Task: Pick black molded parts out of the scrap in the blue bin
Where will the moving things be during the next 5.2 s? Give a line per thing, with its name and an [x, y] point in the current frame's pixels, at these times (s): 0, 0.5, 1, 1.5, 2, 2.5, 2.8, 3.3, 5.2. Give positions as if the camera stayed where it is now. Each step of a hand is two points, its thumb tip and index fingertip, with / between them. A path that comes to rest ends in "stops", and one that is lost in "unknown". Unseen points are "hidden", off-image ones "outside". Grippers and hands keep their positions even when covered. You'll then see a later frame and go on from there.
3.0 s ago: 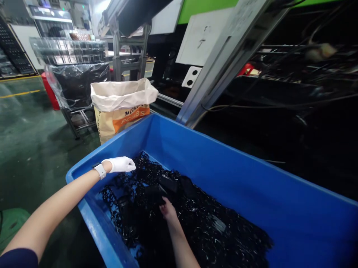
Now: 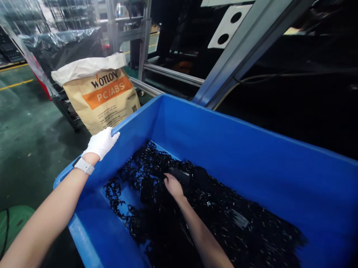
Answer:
paper PC/ABS sack: [101, 93] [101, 93] [101, 93] [101, 93] [101, 93] [101, 93] [101, 93] [101, 93] [112, 78]
black ribbed molded part: [179, 176] [179, 177] [171, 182] [146, 187] [145, 189] [145, 179] [139, 182] [143, 192] hidden
left hand: [119, 133]/[112, 132] [120, 133]/[112, 134] [120, 132]/[113, 133] [119, 131]/[113, 131] [117, 133]/[113, 131] [118, 132]/[113, 133] [117, 132]/[113, 133] [116, 132]/[114, 133] [132, 114]/[132, 120]
right hand: [166, 178]/[163, 173] [183, 176]/[185, 178] [174, 184]/[181, 182] [147, 194]/[150, 185] [155, 180]/[153, 181] [144, 180]/[149, 180] [142, 186]/[145, 182] [147, 200]/[148, 196] unknown

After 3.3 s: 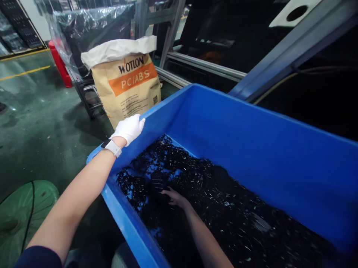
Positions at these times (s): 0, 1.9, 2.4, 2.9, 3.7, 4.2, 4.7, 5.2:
paper PC/ABS sack: [126, 79] [171, 48] [174, 64] [179, 69] [188, 69] [185, 71] [183, 74] [174, 74]
black ribbed molded part: [158, 184] hidden [161, 80] hidden hidden hidden hidden hidden
black ribbed molded part: hidden hidden hidden hidden [183, 224] [190, 232] [197, 240] [211, 218]
left hand: [145, 120]/[140, 121] [181, 97]/[176, 104] [180, 116]/[170, 123] [165, 124]/[154, 124] [162, 123]/[152, 123] [160, 123]/[151, 125] [160, 124]/[152, 126] [156, 124]/[152, 127]

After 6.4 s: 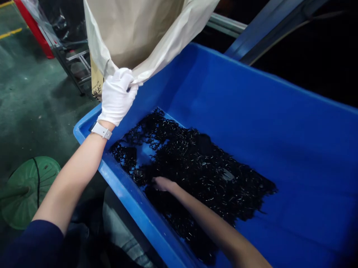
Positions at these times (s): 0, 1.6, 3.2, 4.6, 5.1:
paper PC/ABS sack: [140, 37] [118, 67] [146, 15] [164, 45] [157, 41]
black flat molded part: [128, 156] [132, 158] [133, 30] [126, 47] [126, 47]
black ribbed molded part: [204, 144] [204, 144] hidden [232, 154] [247, 157]
left hand: [136, 85]/[135, 86] [143, 81]/[137, 80] [136, 86]/[135, 87] [135, 78]/[143, 75] unknown
right hand: [153, 185]/[153, 183] [132, 153]/[132, 154] [147, 32]/[149, 38] [238, 162]/[239, 164] unknown

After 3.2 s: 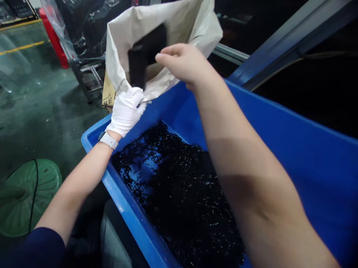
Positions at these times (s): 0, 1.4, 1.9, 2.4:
paper PC/ABS sack: [159, 45] [173, 70] [168, 65] [162, 61]
black flat molded part: [147, 54] [138, 66] stops
black ribbed molded part: hidden [238, 176] [254, 181] [278, 189]
left hand: [144, 102]/[143, 102] [145, 95]/[152, 93] unknown
right hand: [159, 58]/[160, 62] [242, 185]/[243, 187] unknown

